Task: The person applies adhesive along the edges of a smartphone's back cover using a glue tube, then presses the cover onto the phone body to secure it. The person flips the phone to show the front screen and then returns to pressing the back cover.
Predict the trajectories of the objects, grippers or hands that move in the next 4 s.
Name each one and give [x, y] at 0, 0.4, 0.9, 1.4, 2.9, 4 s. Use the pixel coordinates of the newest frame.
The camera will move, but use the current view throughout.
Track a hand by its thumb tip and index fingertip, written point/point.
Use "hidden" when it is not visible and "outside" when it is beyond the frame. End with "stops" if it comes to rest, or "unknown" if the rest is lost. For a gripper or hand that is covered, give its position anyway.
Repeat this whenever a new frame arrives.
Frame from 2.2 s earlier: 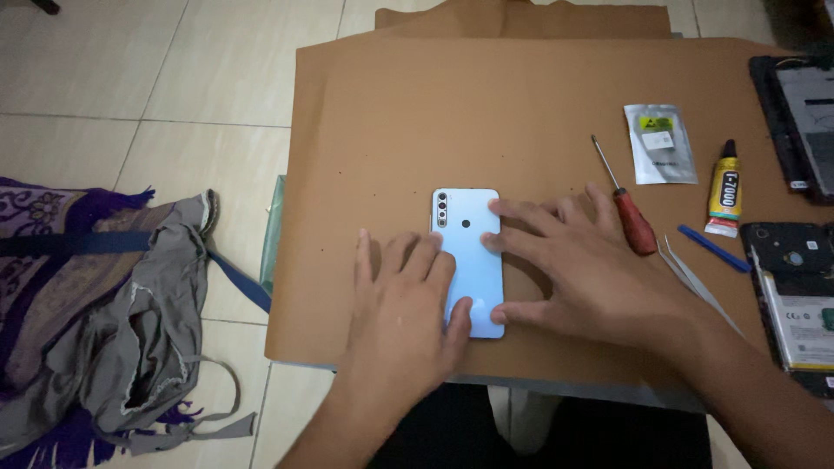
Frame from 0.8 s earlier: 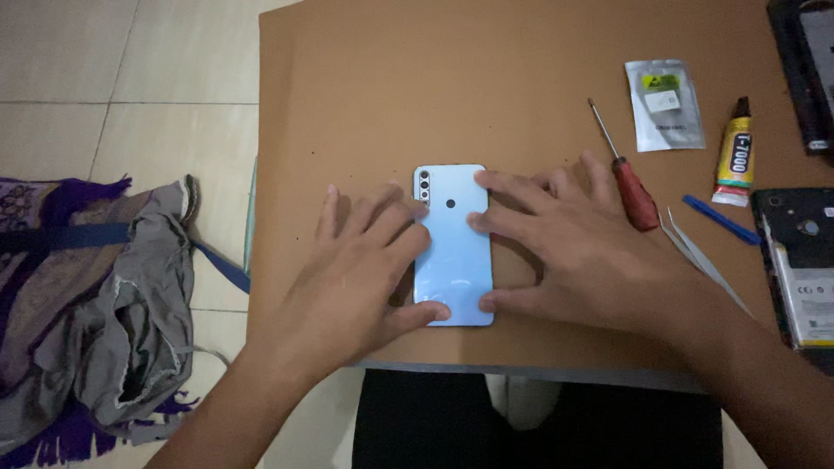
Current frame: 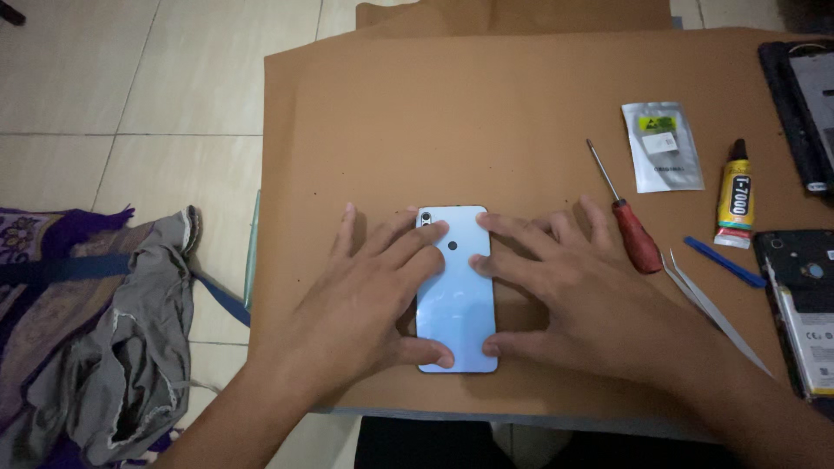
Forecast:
left hand: [442, 367]/[436, 275] [453, 367]/[449, 253] [446, 367]/[446, 249] [442, 366]/[442, 255] [441, 363]/[420, 297] [445, 369]/[433, 293]

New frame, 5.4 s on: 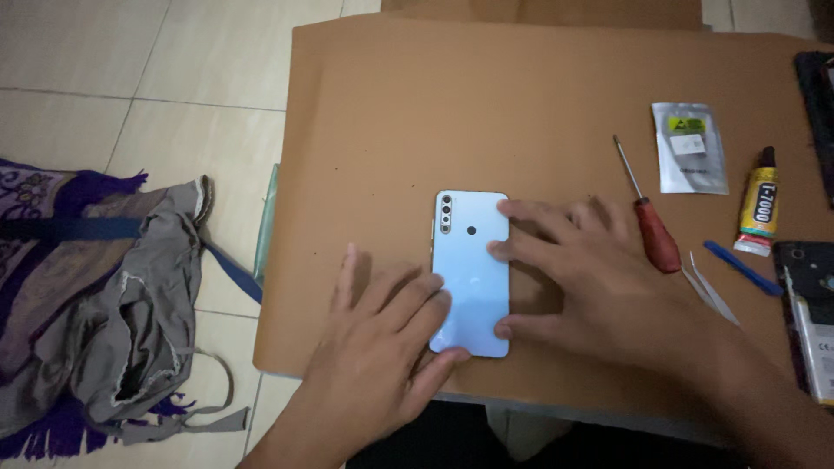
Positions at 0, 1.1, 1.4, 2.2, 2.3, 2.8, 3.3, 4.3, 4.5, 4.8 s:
left hand: [458, 356]/[444, 306] [393, 286]/[407, 253] [398, 290]/[411, 236] [406, 372]/[425, 323] [410, 358]/[428, 317] [415, 317]/[438, 268] [383, 389]/[409, 365] [467, 348]/[471, 270] stops
right hand: [500, 339]/[490, 253] [497, 339]/[498, 254] [498, 343]/[496, 254] [493, 344]/[490, 258] [500, 345]/[493, 259] [497, 344]/[489, 258] [498, 345]/[493, 261] [492, 367]/[494, 257] [482, 367]/[494, 254] [485, 368]/[491, 256]

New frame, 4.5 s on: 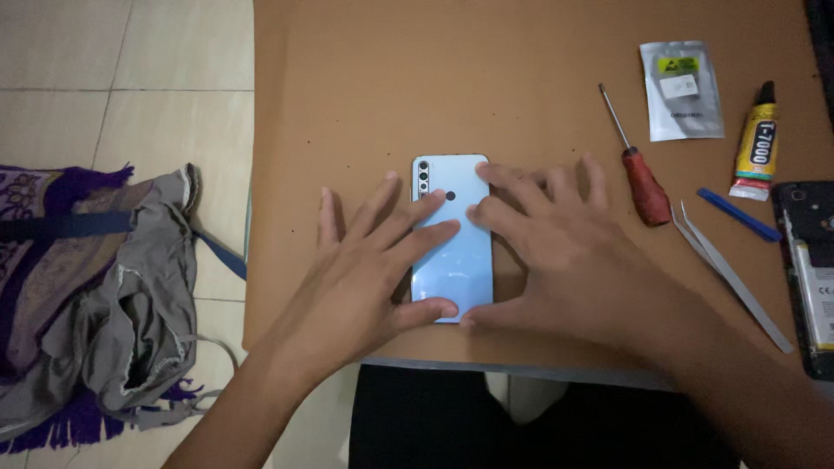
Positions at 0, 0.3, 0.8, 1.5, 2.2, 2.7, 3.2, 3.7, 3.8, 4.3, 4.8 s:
left hand: [454, 319]/[453, 229] [455, 318]/[455, 231] [456, 318]/[456, 232] [458, 318]/[456, 236] [454, 316]/[470, 227] [452, 318]/[471, 228] [453, 317]/[470, 224] [453, 317]/[469, 227] [461, 318]/[471, 227] [461, 319]/[472, 229] [448, 270]/[408, 201]
right hand: [468, 334]/[476, 218] [470, 335]/[473, 220] [444, 334]/[475, 217] [535, 208]/[545, 210] [497, 353]/[489, 291] [507, 242]/[497, 190] [533, 330]/[519, 288] [556, 354]/[566, 356] [584, 310]/[565, 330] [571, 277]/[541, 279] [474, 297]/[486, 250]

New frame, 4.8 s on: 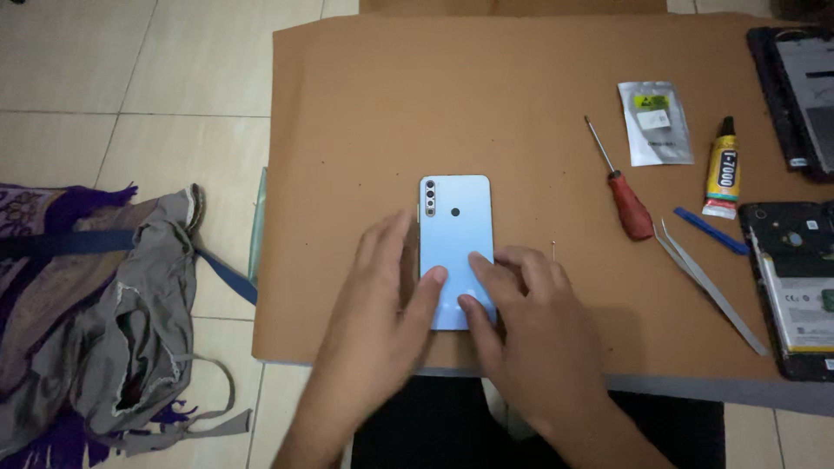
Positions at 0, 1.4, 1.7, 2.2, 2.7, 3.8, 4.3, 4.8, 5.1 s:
light blue smartphone: [457, 251] [468, 286] [488, 304] [502, 308] [486, 270] [504, 259] stops
left hand: [441, 274]/[404, 213] [451, 276]/[460, 246] [467, 300]/[474, 266] [480, 314]/[479, 278] [477, 274]/[458, 253] [509, 289]/[510, 236] [485, 278]/[468, 214] [484, 273]/[414, 181] [482, 273]/[416, 182]
right hand: [465, 300]/[476, 257] [491, 302]/[513, 299] [520, 285]/[528, 304] [542, 286]/[551, 308] [489, 316]/[507, 257] [567, 249]/[498, 240] [564, 242]/[498, 237] stops

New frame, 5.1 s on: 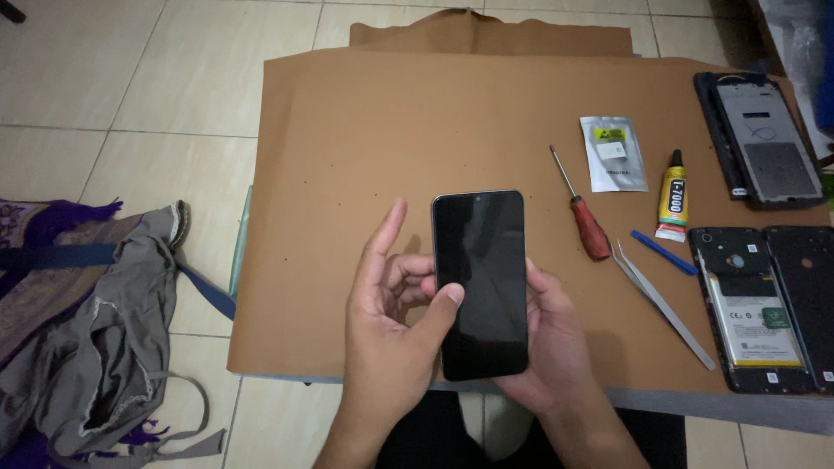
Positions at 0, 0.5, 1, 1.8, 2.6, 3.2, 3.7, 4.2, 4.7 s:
light blue smartphone: [481, 284] [481, 284] [481, 279] [482, 278] [482, 277] [481, 278] [482, 276] [481, 276] [466, 273]
left hand: [457, 290]/[398, 205] [457, 288]/[416, 214] [458, 282]/[415, 213] [460, 281]/[421, 207] [460, 281]/[421, 206] [460, 280]/[423, 209] [458, 278]/[421, 208] [457, 280]/[422, 210] [439, 275]/[408, 212]

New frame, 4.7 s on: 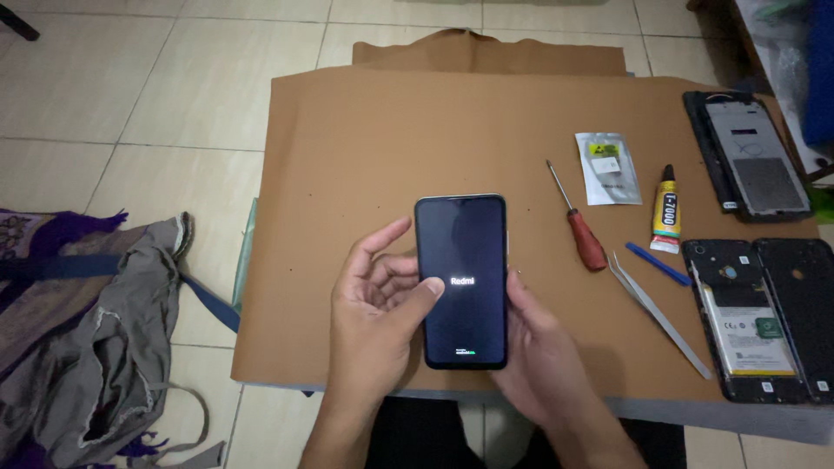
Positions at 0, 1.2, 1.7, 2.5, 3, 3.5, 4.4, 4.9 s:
left hand: [437, 283]/[407, 221] [432, 289]/[423, 249] [433, 290]/[419, 251] [432, 289]/[421, 254] [431, 290]/[422, 255] [433, 291]/[422, 254] [348, 178]/[381, 187] [412, 257]/[430, 242]
right hand: [516, 276]/[467, 264] [518, 268]/[494, 270] stops

